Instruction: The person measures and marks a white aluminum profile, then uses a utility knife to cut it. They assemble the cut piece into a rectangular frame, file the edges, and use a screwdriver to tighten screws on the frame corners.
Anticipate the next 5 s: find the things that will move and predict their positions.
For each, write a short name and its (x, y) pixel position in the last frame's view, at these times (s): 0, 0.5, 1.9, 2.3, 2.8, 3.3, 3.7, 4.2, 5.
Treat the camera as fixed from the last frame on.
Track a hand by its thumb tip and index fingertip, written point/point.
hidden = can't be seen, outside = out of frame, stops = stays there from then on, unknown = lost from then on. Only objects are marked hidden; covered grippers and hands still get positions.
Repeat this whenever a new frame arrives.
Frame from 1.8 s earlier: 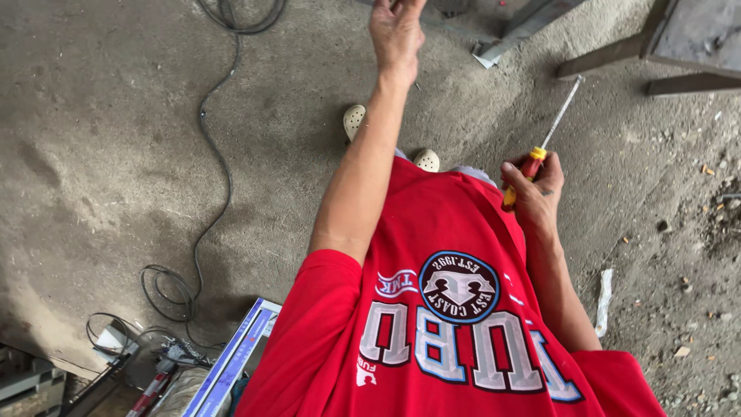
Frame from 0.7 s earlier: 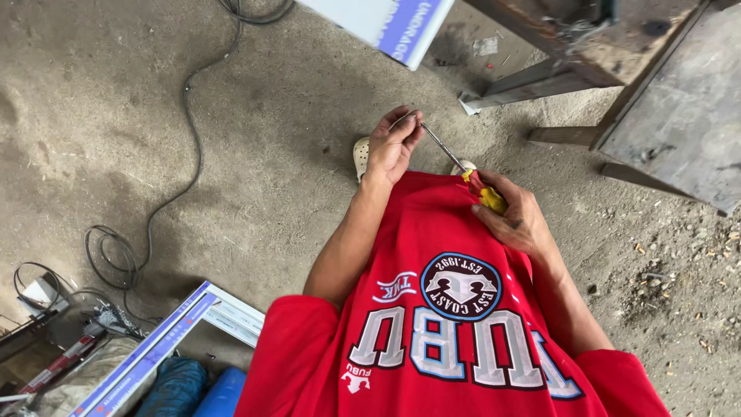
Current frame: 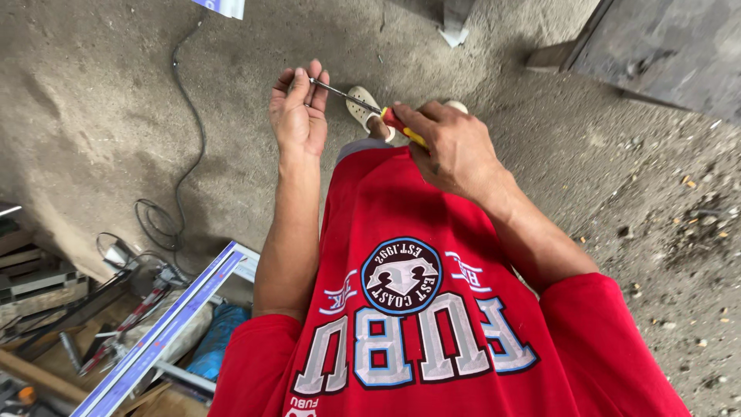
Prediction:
red and yellow screwdriver: (386, 115) (358, 102) (339, 30) (339, 33) (327, 16) outside outside outside outside
white aluminum frame with purple film: (222, 7) hidden outside outside outside outside outside outside outside
small metal screw: (309, 80) (280, 54) outside outside hidden hidden hidden hidden hidden
left hand: (298, 60)/(290, 56) (269, 33)/(271, 26) outside outside outside outside outside outside outside
right hand: (415, 149)/(397, 103) (377, 138)/(372, 96) (371, 76)/(349, 20) (371, 74)/(346, 21) (368, 54)/(350, 0) outside outside outside outside

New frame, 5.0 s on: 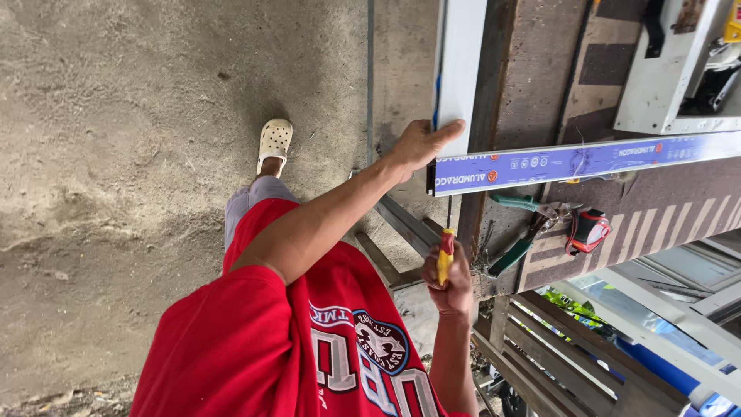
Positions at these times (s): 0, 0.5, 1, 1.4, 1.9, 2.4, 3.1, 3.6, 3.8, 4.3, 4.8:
red and yellow screwdriver: (448, 234) (451, 240) (440, 235) (438, 236) (431, 229) (424, 223) (434, 224) (430, 223) (430, 224) (425, 217) (432, 218)
left hand: (464, 126)/(455, 136) (463, 178)/(458, 138) (454, 171)/(445, 154) (453, 182)/(440, 147) (448, 174)/(437, 143) (442, 169)/(427, 131) (444, 167)/(429, 133) (443, 166)/(429, 132) (442, 167)/(427, 135) (446, 165)/(430, 134) (449, 164)/(431, 131)
right hand: (455, 259)/(447, 243) (463, 257)/(447, 251) (449, 253)/(435, 246) (440, 251)/(445, 242) (430, 247)/(433, 237) (427, 243)/(423, 232) (452, 247)/(436, 234) (443, 248)/(433, 230) (432, 243)/(434, 232) (422, 242)/(420, 227) (438, 231)/(423, 219)

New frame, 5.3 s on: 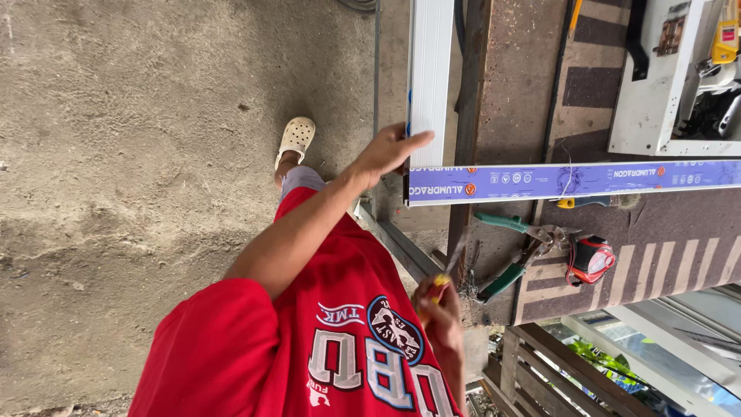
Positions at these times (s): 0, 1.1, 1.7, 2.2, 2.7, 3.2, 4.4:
red and yellow screwdriver: (441, 280) (462, 218) (434, 228) (390, 254) (396, 233) (399, 223) (403, 229)
white aluminum frame with purple film: (515, 181) (525, 184) (504, 179) (458, 163) (471, 156) (488, 161) (477, 156)
left hand: (431, 136)/(429, 135) (444, 138)/(431, 160) (417, 132)/(414, 138) (383, 123)/(379, 131) (389, 118)/(380, 117) (407, 121)/(407, 122) (394, 122)/(390, 122)
right hand: (422, 291)/(425, 279) (439, 199)/(444, 193) (403, 231)/(430, 222) (383, 270)/(401, 253) (379, 266)/(410, 231) (402, 244)/(398, 229) (390, 247)/(408, 234)

